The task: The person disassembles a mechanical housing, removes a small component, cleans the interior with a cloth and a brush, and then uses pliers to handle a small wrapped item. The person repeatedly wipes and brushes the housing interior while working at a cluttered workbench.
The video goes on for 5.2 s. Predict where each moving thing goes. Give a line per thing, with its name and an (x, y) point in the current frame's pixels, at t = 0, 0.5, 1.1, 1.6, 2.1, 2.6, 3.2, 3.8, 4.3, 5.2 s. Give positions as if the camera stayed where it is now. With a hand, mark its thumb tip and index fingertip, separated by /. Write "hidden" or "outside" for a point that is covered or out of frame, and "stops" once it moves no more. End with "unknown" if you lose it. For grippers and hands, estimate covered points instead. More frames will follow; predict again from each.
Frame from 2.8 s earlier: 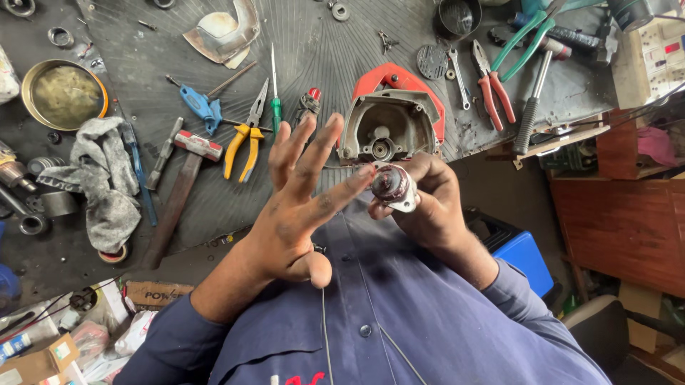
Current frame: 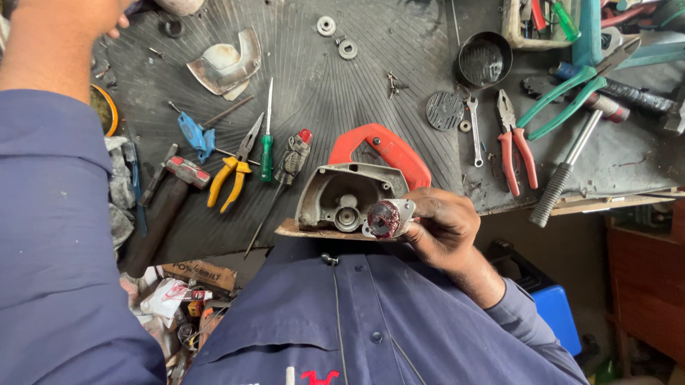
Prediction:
greased gear with metal flange: (387, 218) (392, 218) (384, 214) (361, 222) (354, 223) (419, 191) (379, 183) (383, 240) (422, 191) (397, 167)
metal saw housing with red handle: (355, 187) (355, 187) (355, 187) (355, 187) (355, 187) (355, 187) (348, 189) (352, 210) (351, 201) (357, 188)
right hand: (398, 223)/(399, 205) (401, 225)/(400, 207) (388, 227)/(390, 208) (372, 234)/(373, 217) (364, 237)/(365, 223) (424, 213)/(420, 200) (393, 199)/(388, 185) (401, 254)/(385, 239) (431, 215)/(410, 201) (417, 183)/(399, 174)

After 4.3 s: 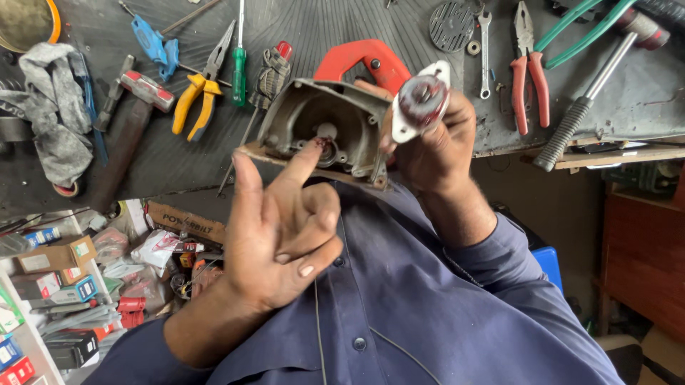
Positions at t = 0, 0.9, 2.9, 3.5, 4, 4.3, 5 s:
greased gear with metal flange: (422, 102) (392, 71) (387, 86) (383, 81) (382, 75) (380, 77) (393, 78)
metal saw housing with red handle: (334, 115) (341, 98) (331, 99) (343, 94) (346, 92) (345, 91) (346, 99)
left hand: (236, 156)/(331, 137) (273, 181)/(332, 135) unknown
right hand: (430, 130)/(406, 116) (416, 90)/(394, 83) (405, 101)/(388, 92) (405, 96)/(387, 86) (405, 93)/(392, 84) (403, 95)/(387, 84) (409, 98)/(397, 85)

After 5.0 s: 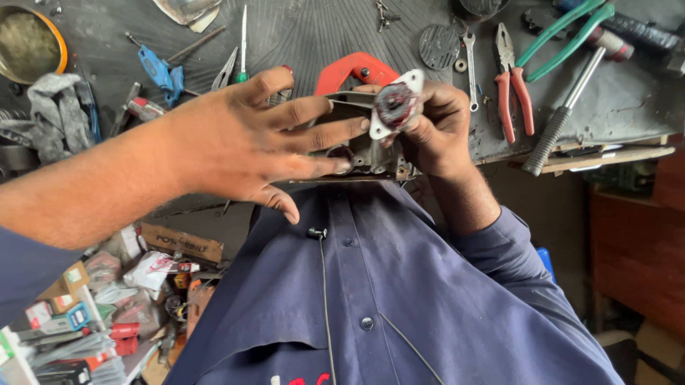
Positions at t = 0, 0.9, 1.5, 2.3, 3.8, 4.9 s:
greased gear with metal flange: (397, 105) (337, 162) (326, 162) (334, 159) (343, 157) (338, 154)
left hand: (284, 216)/(327, 154) (232, 172)/(187, 113) (228, 179)/(185, 124) (305, 152)/(344, 108) (304, 145)/(348, 72) (309, 148)/(332, 75)
right hand: (413, 123)/(400, 110) (366, 176)/(357, 153) (346, 176)/(349, 163) (381, 172)/(386, 155) (368, 179)/(378, 160) (355, 179)/(350, 148)

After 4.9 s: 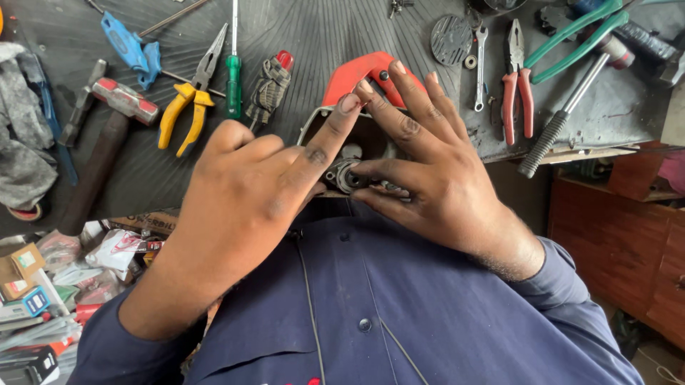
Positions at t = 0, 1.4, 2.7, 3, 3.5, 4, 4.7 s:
greased gear with metal flange: (348, 175) (349, 172) (361, 160) (356, 170) (358, 166) (401, 166) (501, 167)
left hand: (316, 168)/(353, 101) (321, 159)/(368, 89) (349, 179)/(301, 40) (348, 187)/(299, 59) (352, 207)/(249, 60) (399, 216)/(315, 73) (447, 222)/(394, 69)
right hand: (361, 197)/(359, 167) (362, 193)/(359, 166) (382, 177)/(371, 136) (365, 181)/(356, 142) (366, 201)/(374, 191) (400, 194)/(421, 200) (489, 198)/(548, 166)

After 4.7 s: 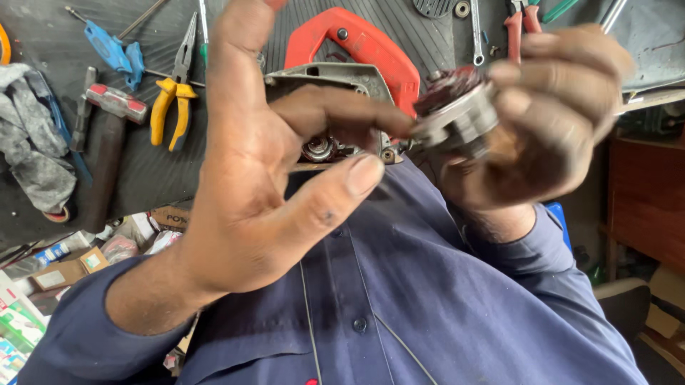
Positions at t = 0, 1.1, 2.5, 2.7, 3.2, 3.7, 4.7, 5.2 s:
greased gear with metal flange: (454, 110) (470, 118) (472, 104) (476, 99) (491, 65) (444, 112) (309, 123) (314, 131)
left hand: (370, 171)/(293, 9) (319, 228)/(317, 148) (278, 208)/(331, 127) (270, 205)/(313, 121) (298, 223)/(318, 119) (292, 213)/(337, 120) (280, 140)/(217, 75) (259, 139)/(186, 71)
right hand: (447, 148)/(505, 100) (480, 144)/(492, 94) (488, 127)/(495, 77) (492, 120)/(496, 69) (508, 89)/(504, 49) (464, 125)/(468, 100) (330, 134)/(322, 123) (343, 140)/(329, 130)

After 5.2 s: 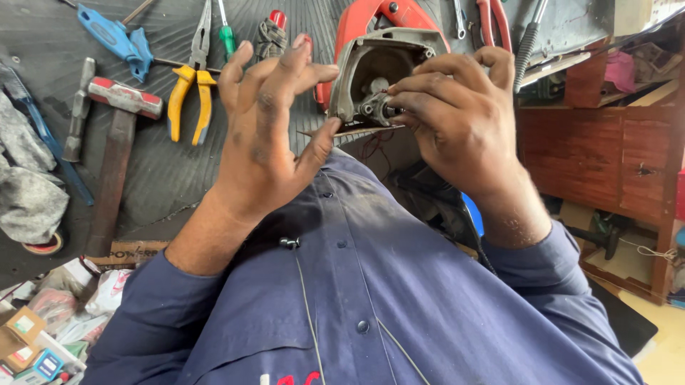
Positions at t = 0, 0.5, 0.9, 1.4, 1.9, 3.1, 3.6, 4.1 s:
metal saw housing with red handle: (383, 67) (383, 67) (383, 67) (383, 67) (382, 69) (408, 54) stops
left hand: (340, 119)/(297, 50) (342, 133)/(350, 49) (338, 113)/(362, 33) (339, 101)/(385, 28) (356, 100)/(396, 28) (365, 95)/(409, 26) (355, 91)/(409, 20) (222, 69)/(196, 10)
right hand: (404, 114)/(396, 104) (407, 111)/(395, 101) (407, 109)/(396, 103) (422, 122)/(419, 95) (406, 123)/(414, 111) (412, 118)/(415, 102) (409, 116)/(416, 106) (453, 70)/(460, 31)

